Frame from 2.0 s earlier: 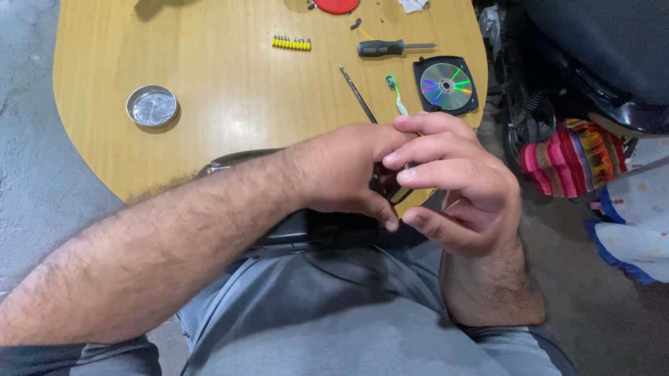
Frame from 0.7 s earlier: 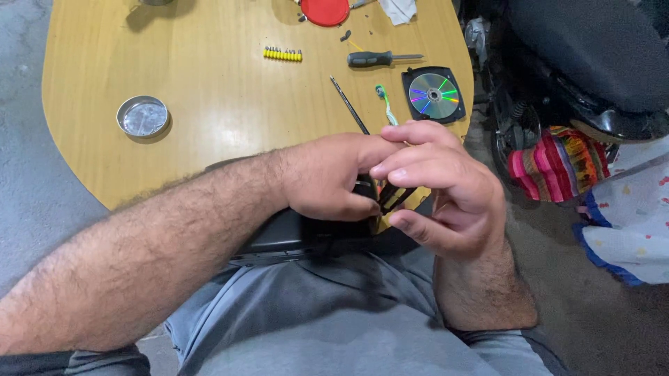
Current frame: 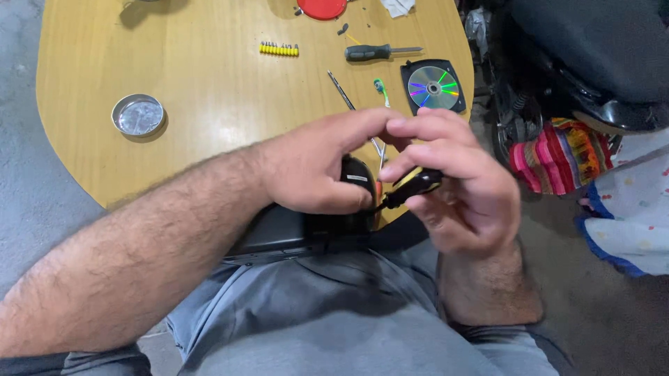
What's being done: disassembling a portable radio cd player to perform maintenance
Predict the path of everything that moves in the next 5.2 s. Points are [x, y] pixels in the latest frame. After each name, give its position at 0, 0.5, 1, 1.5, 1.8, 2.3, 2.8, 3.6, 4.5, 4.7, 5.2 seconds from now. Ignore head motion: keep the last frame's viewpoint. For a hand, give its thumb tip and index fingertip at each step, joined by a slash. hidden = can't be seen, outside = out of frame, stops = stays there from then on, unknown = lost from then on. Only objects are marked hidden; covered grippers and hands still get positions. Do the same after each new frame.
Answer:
black portable radio CD player: [293, 216] [293, 220] [314, 208] [310, 230] [308, 233] [308, 235] [302, 225] [300, 223] stops
black and yellow screwdriver: [397, 195] [497, 170] [484, 164] [500, 156] [502, 168] [464, 186] [446, 180] [420, 170] [425, 163] [426, 162] [422, 167]
left hand: [365, 200]/[416, 143] [364, 205]/[391, 193] [359, 255]/[350, 153] [313, 316]/[341, 181] [316, 314]/[335, 192] [318, 317]/[343, 194] [323, 305]/[342, 181] [327, 301]/[343, 178] [327, 293]/[341, 172] [330, 295]/[342, 174] [328, 299]/[340, 176]
right hand: [409, 205]/[409, 154] [558, 186]/[598, 122] [521, 181]/[551, 133] [530, 172]/[564, 134] [535, 194]/[570, 159] [478, 211]/[498, 180] [430, 183]/[400, 178] [435, 177]/[421, 169] [423, 170]/[403, 172] [436, 172]/[410, 165] [433, 149]/[403, 181]

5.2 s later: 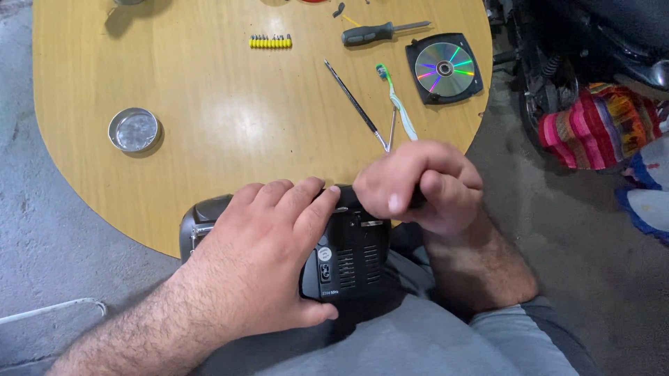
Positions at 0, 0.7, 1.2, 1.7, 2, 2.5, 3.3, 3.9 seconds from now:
black portable radio CD player: [291, 245] [288, 246] [288, 246] [288, 247] [286, 245] [286, 245] [287, 247] [299, 230]
black and yellow screwdriver: [415, 198] [402, 195] [407, 191] [408, 194] [402, 191] [402, 195] [389, 197] [405, 182]
left hand: [330, 321]/[333, 192] [330, 314]/[331, 190] [331, 316]/[331, 193] [332, 315]/[332, 192] [331, 312]/[327, 189] [332, 313]/[329, 191] [331, 317]/[329, 191] [325, 305]/[350, 191]
right hand: [425, 179]/[394, 213] [416, 217]/[410, 180] [476, 230]/[421, 180] [476, 223]/[411, 176] [426, 183]/[383, 200] [431, 181]/[387, 194] [415, 212]/[409, 178] [426, 178]/[389, 180]

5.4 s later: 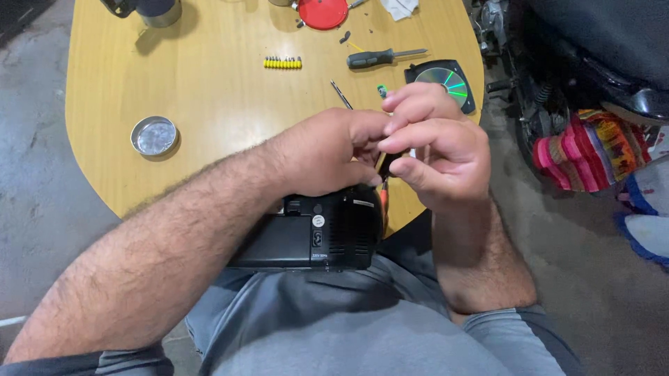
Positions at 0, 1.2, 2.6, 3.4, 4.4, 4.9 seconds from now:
black and yellow screwdriver: [384, 167] [374, 153] [383, 161] [382, 160] [376, 160] [382, 152]
left hand: [373, 179]/[380, 162] [388, 193]/[380, 146] [378, 180]/[400, 149] [380, 183]/[388, 148] [391, 188]/[385, 145] [372, 158]/[399, 143]
right hand: [396, 165]/[387, 148] [375, 164]/[385, 139] [405, 144]/[378, 139] [398, 148]/[375, 131] [393, 173]/[375, 138] [379, 155]/[400, 147]

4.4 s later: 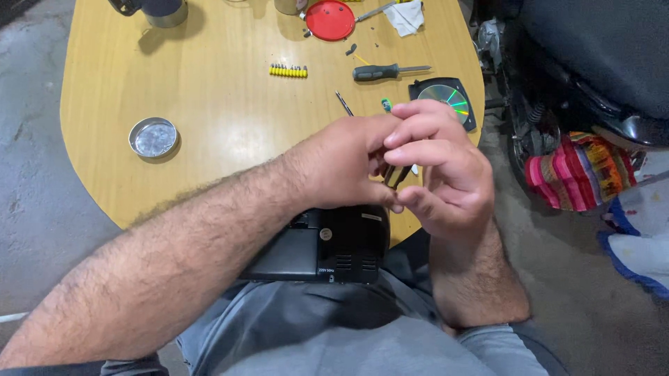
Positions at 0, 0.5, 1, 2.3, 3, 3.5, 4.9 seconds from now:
black and yellow screwdriver: [393, 180] [399, 172] [403, 174] [423, 168] [519, 173] [421, 197] [181, 274]
left hand: [398, 205]/[395, 163] [382, 175]/[411, 162] [385, 183]/[397, 160] [408, 187]/[418, 125] [157, 98]/[233, 88] [225, 296]/[203, 188] [247, 311]/[206, 220]
right hand: [411, 194]/[392, 158] [395, 174]/[417, 168] [426, 162]/[405, 148] [429, 171]/[445, 128] [602, 169]/[657, 130] [496, 190]/[468, 150] [215, 290]/[174, 252]

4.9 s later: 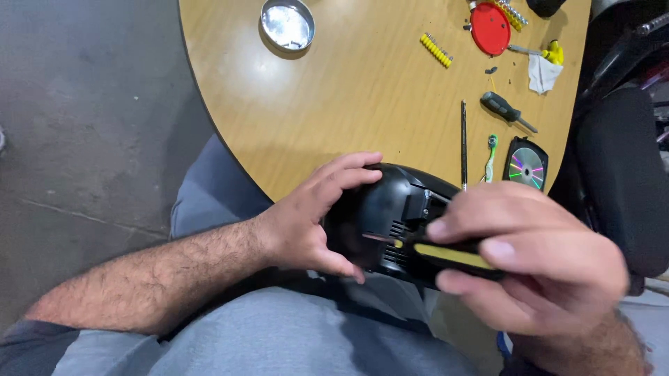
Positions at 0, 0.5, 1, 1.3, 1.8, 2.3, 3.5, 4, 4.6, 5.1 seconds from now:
black portable radio CD player: [413, 225] [414, 241] [422, 246] [423, 252] [424, 259] [417, 255] [406, 250] [408, 244] stops
black and yellow screwdriver: [423, 251] [424, 237] [462, 248] [467, 251] hidden hidden hidden hidden hidden [419, 241]
left hand: [359, 284]/[378, 177] [397, 280]/[420, 202] [420, 251]/[422, 237] [418, 258]/[401, 251] [420, 250]/[416, 225] [404, 246]/[392, 206] [388, 241]/[384, 216] [396, 242]/[417, 199] [398, 246]/[416, 184] [416, 237]/[413, 164]
right hand: [445, 284]/[494, 247] [438, 278]/[426, 244] [448, 278]/[444, 227] [466, 264]/[427, 243] [467, 265]/[441, 247] [466, 294]/[448, 258] [457, 254]/[414, 248] [448, 237]/[418, 237] [456, 246]/[415, 243] [446, 254]/[424, 243]

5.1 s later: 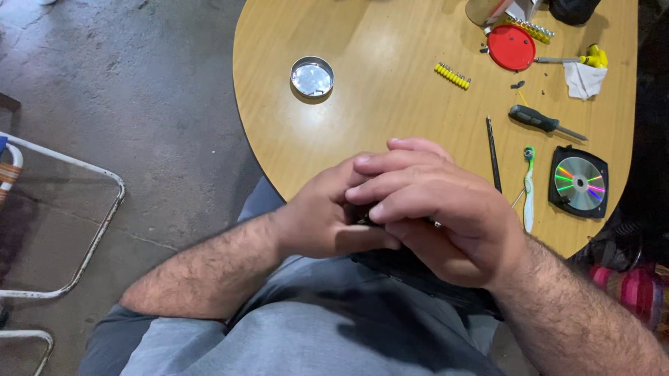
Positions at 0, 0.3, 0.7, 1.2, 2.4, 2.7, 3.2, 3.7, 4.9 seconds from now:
black and yellow screwdriver: [371, 219] [385, 220] [385, 216] [380, 209] [386, 214] [388, 216] [381, 212] stops
left hand: [395, 229]/[393, 168] [382, 232]/[376, 204] [386, 237]/[387, 186] [393, 227]/[378, 195] [368, 210]/[379, 195] [379, 231]/[372, 197] [382, 237]/[385, 190] [387, 237]/[390, 190] [372, 224]/[387, 184]
right hand: [393, 229]/[378, 222] [413, 233]/[375, 215] [410, 214]/[392, 200] [397, 223]/[393, 208] [422, 212]/[385, 222] [409, 244]/[386, 202] [426, 240]/[388, 204] [437, 230]/[395, 203] [405, 210]/[383, 188]

